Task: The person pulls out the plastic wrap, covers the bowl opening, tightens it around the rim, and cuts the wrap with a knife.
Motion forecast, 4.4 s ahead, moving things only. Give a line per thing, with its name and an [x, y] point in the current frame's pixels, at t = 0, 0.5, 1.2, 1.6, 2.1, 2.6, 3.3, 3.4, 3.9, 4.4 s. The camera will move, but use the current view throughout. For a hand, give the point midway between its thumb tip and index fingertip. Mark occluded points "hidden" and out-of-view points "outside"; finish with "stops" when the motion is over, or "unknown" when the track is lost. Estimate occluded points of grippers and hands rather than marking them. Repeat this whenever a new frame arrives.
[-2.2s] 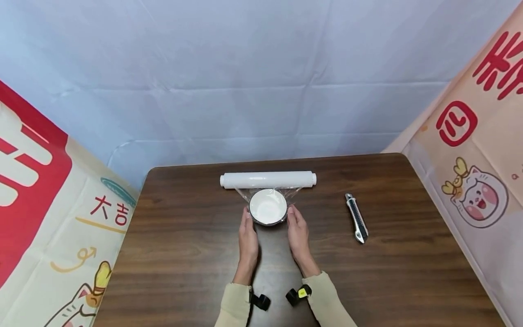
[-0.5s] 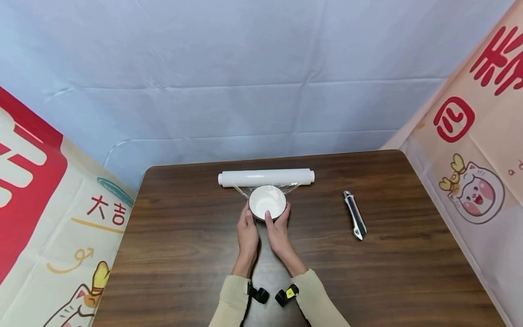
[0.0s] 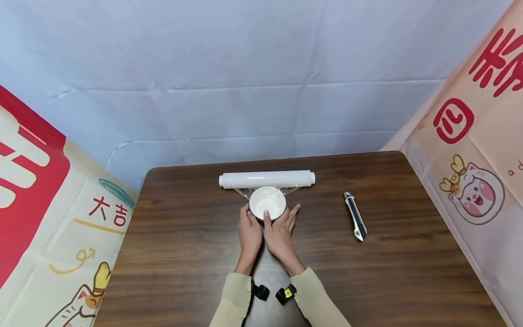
left hand: [256, 206] [258, 210] [259, 202] [257, 201] [258, 202] [259, 205] [253, 200] [249, 196] [241, 184] [241, 182]
right hand: [283, 209] [291, 201] [289, 199] [290, 198] [287, 201] [290, 203] [325, 194] [326, 188] [313, 176] [313, 175]

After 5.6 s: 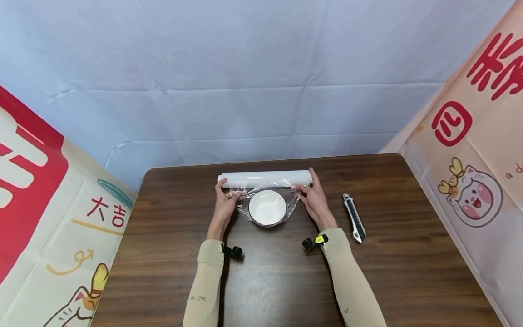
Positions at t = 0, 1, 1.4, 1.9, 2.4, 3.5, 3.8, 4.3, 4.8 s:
silver and black utility knife: [354, 218] [354, 217] [351, 212] [328, 195] [303, 186] [258, 180] [253, 178] [251, 178] [246, 180]
right hand: [314, 177] [361, 219] [354, 215] [336, 199] [316, 191] [274, 181] [262, 178] [260, 179] [254, 181]

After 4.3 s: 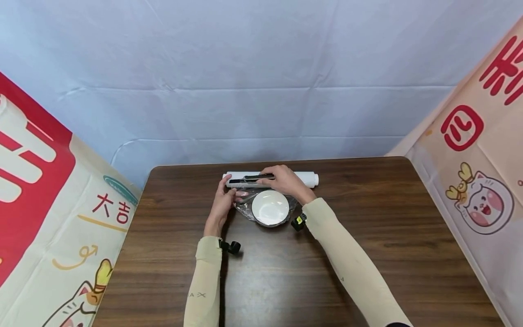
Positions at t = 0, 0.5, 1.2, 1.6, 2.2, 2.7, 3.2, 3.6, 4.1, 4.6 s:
silver and black utility knife: [255, 178] [250, 180] [251, 179] [260, 178] [261, 174] [251, 179] [253, 179] [264, 176] [267, 178] [274, 178]
right hand: [264, 179] [258, 182] [263, 179] [270, 178] [271, 175] [261, 180] [264, 179] [275, 176] [278, 178] [285, 178]

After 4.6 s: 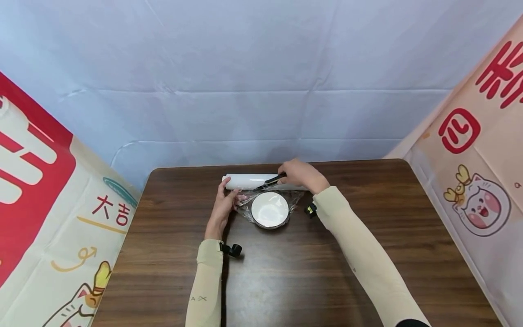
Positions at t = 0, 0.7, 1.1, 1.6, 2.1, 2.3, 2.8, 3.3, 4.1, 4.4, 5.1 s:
silver and black utility knife: [274, 180] [286, 179] [306, 178] [307, 179] [313, 180] [325, 179] [328, 180] [329, 184] [334, 184] [341, 182] [345, 179]
right hand: [285, 180] [296, 182] [315, 178] [317, 180] [323, 181] [335, 181] [337, 182] [339, 186] [343, 186] [350, 184] [354, 182]

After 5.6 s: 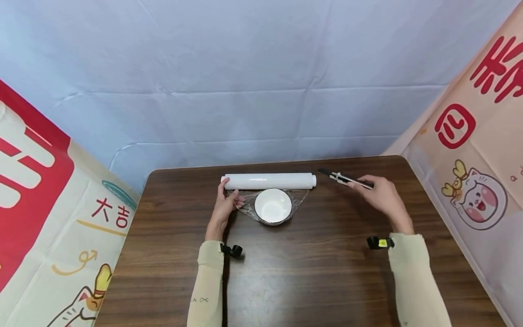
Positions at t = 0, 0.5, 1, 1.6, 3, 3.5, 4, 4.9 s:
white bowl with dark rim: [273, 207] [273, 207] [273, 207] [274, 210] [277, 221] stops
white roll of plastic wrap: [269, 182] [273, 167] stops
silver and black utility knife: [347, 181] [346, 193] [347, 195] [347, 201] [355, 217] [355, 217] [355, 218] [355, 222]
clear sheet of plastic wrap: [272, 201] [271, 201] [271, 200] [272, 203] [275, 215] stops
left hand: [240, 184] [231, 191] [264, 206] [265, 210] [268, 220] [268, 220] [268, 220] [264, 199]
right hand: [358, 183] [353, 197] [354, 200] [356, 206] [363, 221] [358, 221] [362, 223] [300, 204]

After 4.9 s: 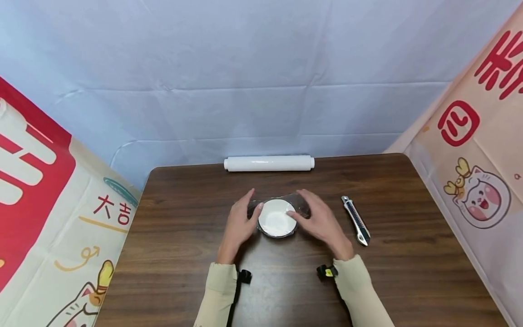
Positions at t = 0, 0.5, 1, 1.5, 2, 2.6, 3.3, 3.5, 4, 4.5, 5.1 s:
left hand: [264, 196] [273, 195] [276, 198] [274, 198] [274, 201] [274, 205] [275, 203] [275, 204] [276, 202] [271, 207] [240, 202]
right hand: [300, 201] [277, 198] [279, 198] [282, 203] [281, 206] [281, 208] [280, 207] [279, 208] [282, 207] [291, 205] [318, 200]

